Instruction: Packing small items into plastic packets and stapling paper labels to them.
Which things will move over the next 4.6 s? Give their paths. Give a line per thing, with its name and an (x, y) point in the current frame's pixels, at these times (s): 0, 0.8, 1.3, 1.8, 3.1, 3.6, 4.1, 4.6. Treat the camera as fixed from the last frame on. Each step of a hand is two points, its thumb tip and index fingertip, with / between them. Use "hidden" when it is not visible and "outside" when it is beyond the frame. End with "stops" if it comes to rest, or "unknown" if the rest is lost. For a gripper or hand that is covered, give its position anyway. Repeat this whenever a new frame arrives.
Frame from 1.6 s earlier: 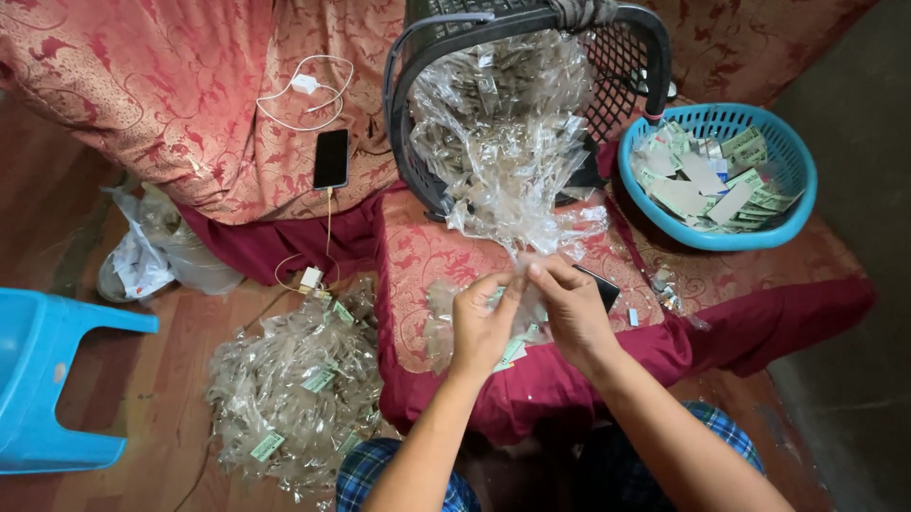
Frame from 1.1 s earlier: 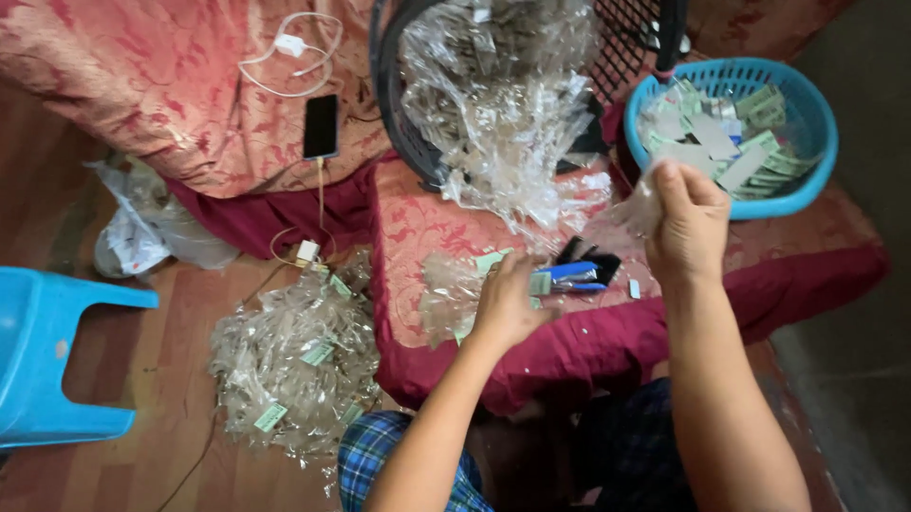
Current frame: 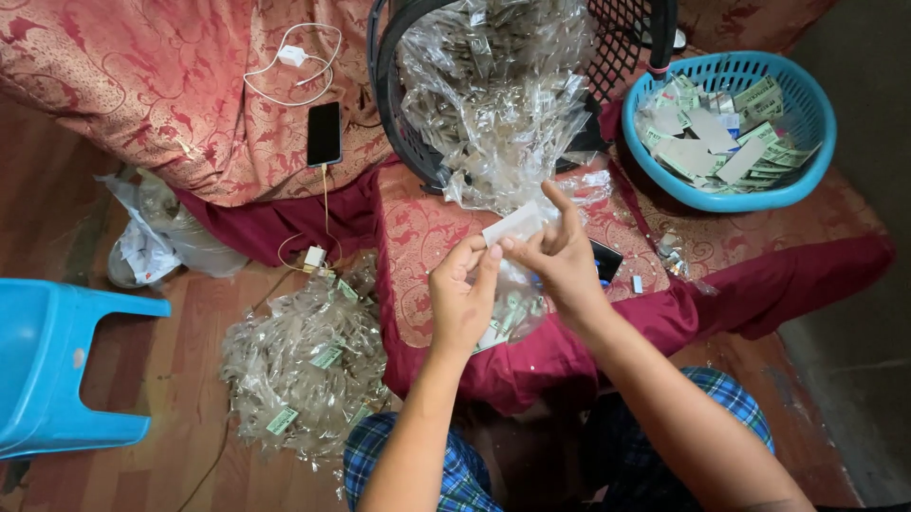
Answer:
blue stapler: (557, 277) (557, 277) (569, 229) (569, 216) (586, 221) (610, 198) (537, 299) (537, 299)
small black hole punch: (604, 260) (604, 260) (604, 260) (604, 260) (604, 260) (604, 260) (590, 252) (580, 247)
bunch of clear plastic packets: (518, 277) (477, 271) (493, 281) (548, 302) (561, 297) (512, 298) (472, 289) (474, 280)
white-backed paper label: (514, 226) (470, 216) (489, 227) hidden hidden (487, 233) (442, 238) (476, 247)
left hand: (496, 248)/(504, 251) (459, 235)/(456, 255) (479, 245)/(473, 267) (541, 263)/(534, 279) (552, 276)/(546, 287) (493, 257)/(478, 236) (426, 251)/(416, 242) (456, 248)/(461, 252)
right hand: (504, 245)/(547, 187) (556, 255)/(536, 236) (539, 243)/(555, 243) (549, 198)/(546, 212) (624, 173)/(580, 221) (588, 190)/(593, 192) (550, 264)/(555, 244) (577, 270)/(586, 223)

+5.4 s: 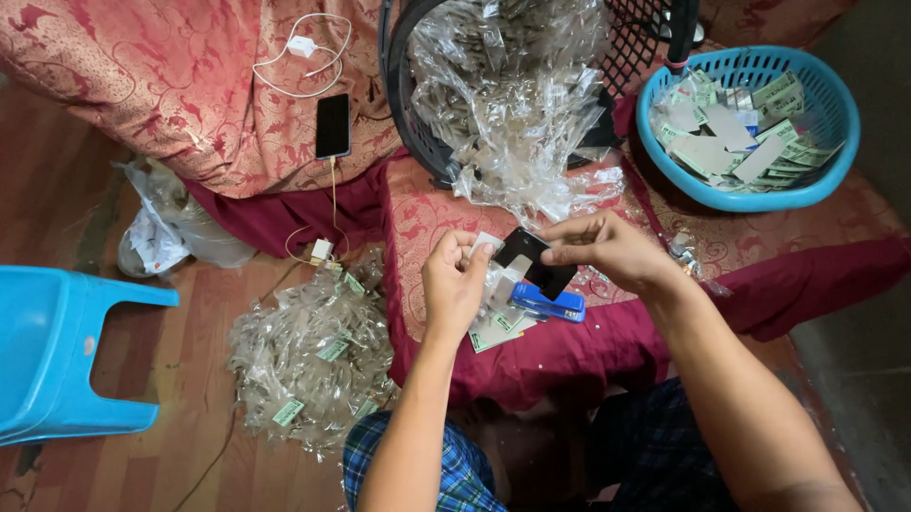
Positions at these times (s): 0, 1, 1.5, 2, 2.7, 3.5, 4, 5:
small black hole punch: (535, 262) (599, 268) stops
bunch of clear plastic packets: (494, 289) (255, 289) hidden hidden hidden hidden hidden hidden
white-backed paper label: (487, 246) (243, 243) hidden hidden hidden hidden hidden hidden
bunch of clear plastic packets: hidden hidden (525, 189) (525, 211) (525, 227) (510, 241) (508, 243) (535, 246)
left hand: (486, 246)/(484, 244) (318, 227)/(225, 228) (463, 220)/(391, 170) (529, 238)/(538, 225) (524, 241)/(538, 246) (549, 250)/(537, 224) (534, 251)/(529, 252) (526, 259)/(526, 254)
right hand: (549, 261)/(537, 236) (543, 223)/(568, 200) (519, 159)/(521, 168) (581, 173)/(579, 147) (544, 222)/(546, 218) (522, 236)/(570, 164) (530, 222)/(594, 149) (556, 203)/(554, 205)

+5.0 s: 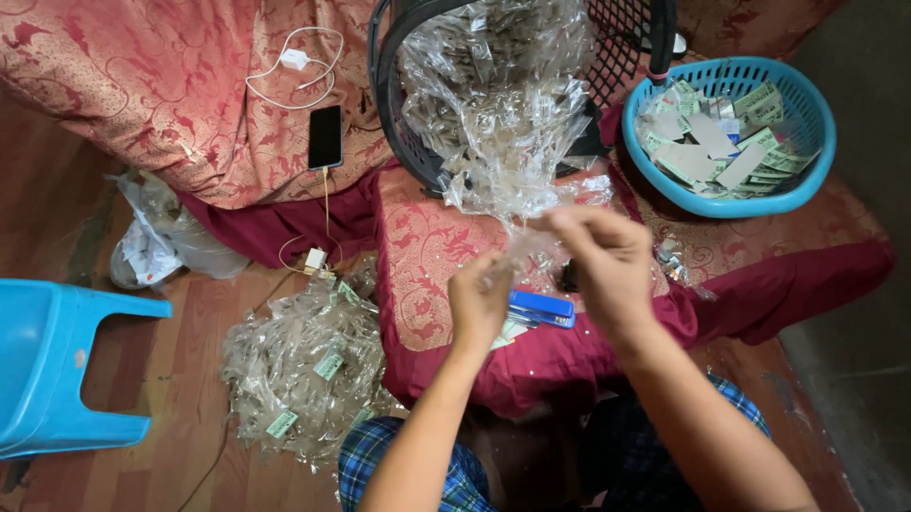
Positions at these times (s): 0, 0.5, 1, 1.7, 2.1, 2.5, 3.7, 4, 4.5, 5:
bunch of clear plastic packets: (524, 256) (508, 266) (515, 276) (466, 250) (489, 244) (508, 268) (480, 260) (467, 257) (456, 272) (494, 256)
left hand: (516, 269)/(516, 264) (499, 251)/(506, 249) (510, 254)/(521, 252) (467, 238)/(472, 249) (486, 246)/(489, 249) (513, 256)/(519, 254) (466, 228)/(484, 235) (475, 237)/(481, 238) (455, 237)/(462, 244) (497, 254)/(498, 254)
right hand: (542, 214)/(540, 216) (499, 255)/(507, 224) (506, 238)/(510, 235) (549, 230)/(549, 213) (549, 188)/(549, 188) (514, 131)/(523, 123) (479, 220)/(484, 216) (488, 189)/(498, 190) (558, 215)/(567, 223) (474, 203)/(482, 191)

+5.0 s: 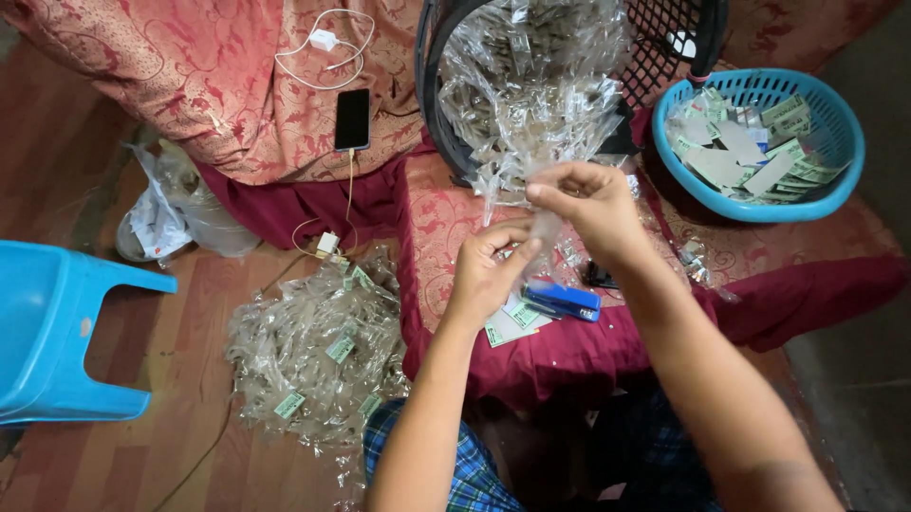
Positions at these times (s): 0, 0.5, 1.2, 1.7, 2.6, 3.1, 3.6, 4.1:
blue stapler: (562, 300) (562, 300) (562, 300) (562, 300) (562, 300) (562, 300) (562, 300) (578, 247)
bunch of clear plastic packets: (538, 245) (510, 248) (540, 248) (660, 263) (564, 281) (549, 288) (538, 267) (533, 268)
left hand: (542, 243)/(542, 243) (509, 220)/(514, 221) (574, 257)/(557, 217) (503, 276)/(507, 265) (513, 229)/(526, 218) (573, 255)/(541, 229) (546, 235)/(532, 261) (530, 242)/(513, 270)
right hand: (521, 191)/(529, 180) (509, 217)/(514, 203) (529, 226)/(536, 219) (666, 198)/(670, 200) (547, 239)/(590, 191) (553, 233)/(556, 233) (560, 215)/(550, 239) (575, 263)/(583, 260)

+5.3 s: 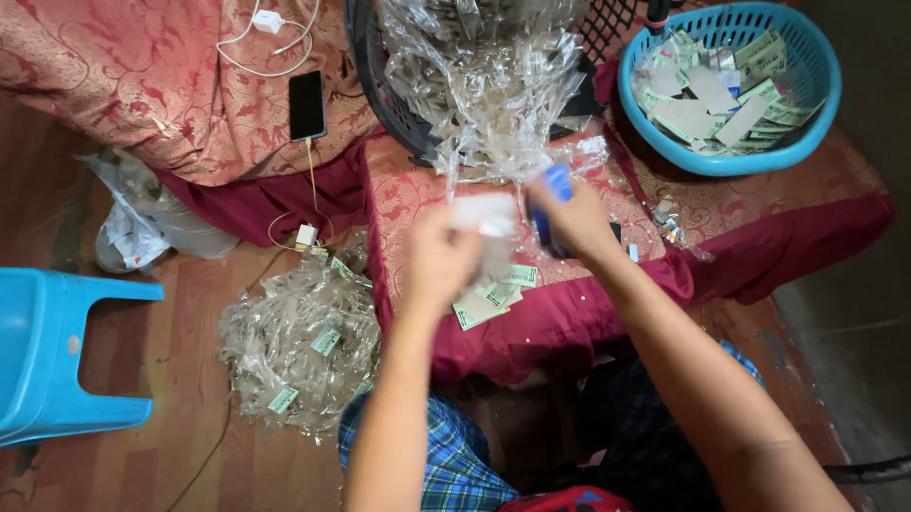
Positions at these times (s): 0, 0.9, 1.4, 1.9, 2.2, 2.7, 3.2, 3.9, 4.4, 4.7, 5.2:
blue stapler: (549, 202) (545, 264) stops
bunch of clear plastic packets: (491, 256) (456, 253) (433, 251) stops
bunch of clear plastic packets: hidden hidden (479, 149) (489, 182) (511, 196) (511, 216) (539, 223) (505, 222) (503, 223) (515, 221) (485, 243)
left hand: (478, 230)/(474, 221) (504, 240)/(487, 210) (502, 215)/(436, 156) (508, 203)/(514, 243) (528, 212)/(542, 233) (492, 200)/(521, 206) (522, 225)/(535, 225) (517, 218)/(514, 214) (519, 234)/(515, 231) (512, 247)/(509, 248) (492, 218)/(496, 216)
right hand: (515, 189)/(529, 213) (556, 173)/(560, 158) (530, 115)/(485, 91) (568, 111)/(578, 66) (522, 182)/(521, 176) (540, 195)/(537, 197) (545, 164)/(539, 159) (507, 205)/(556, 131) (506, 197)/(512, 169) (529, 199)/(524, 188) (495, 274)/(487, 270)

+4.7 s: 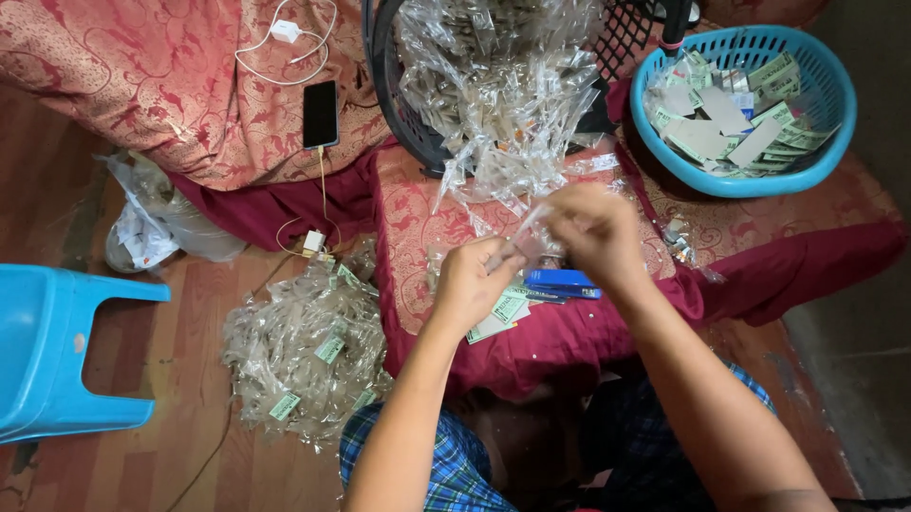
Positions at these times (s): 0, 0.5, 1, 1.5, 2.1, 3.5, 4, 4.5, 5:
bunch of clear plastic packets: (524, 239) (494, 260) (549, 252) (515, 252) (522, 253) (472, 227) (478, 235) (459, 233) (402, 221)
left hand: (519, 264)/(517, 265) (502, 236)/(505, 233) (544, 255)/(543, 255) (517, 233)/(523, 237) (528, 230)/(537, 236) (451, 201)/(460, 204) (474, 206)/(480, 206) (449, 208)/(457, 213) (392, 191)/(401, 195)
right hand: (538, 217)/(534, 207) (502, 291)/(495, 286) (560, 187)/(557, 181) (508, 236)/(511, 214) (517, 216)/(514, 227) (473, 184)/(476, 173) (467, 192)/(474, 187) (490, 136)/(492, 132) (481, 185)/(473, 173)

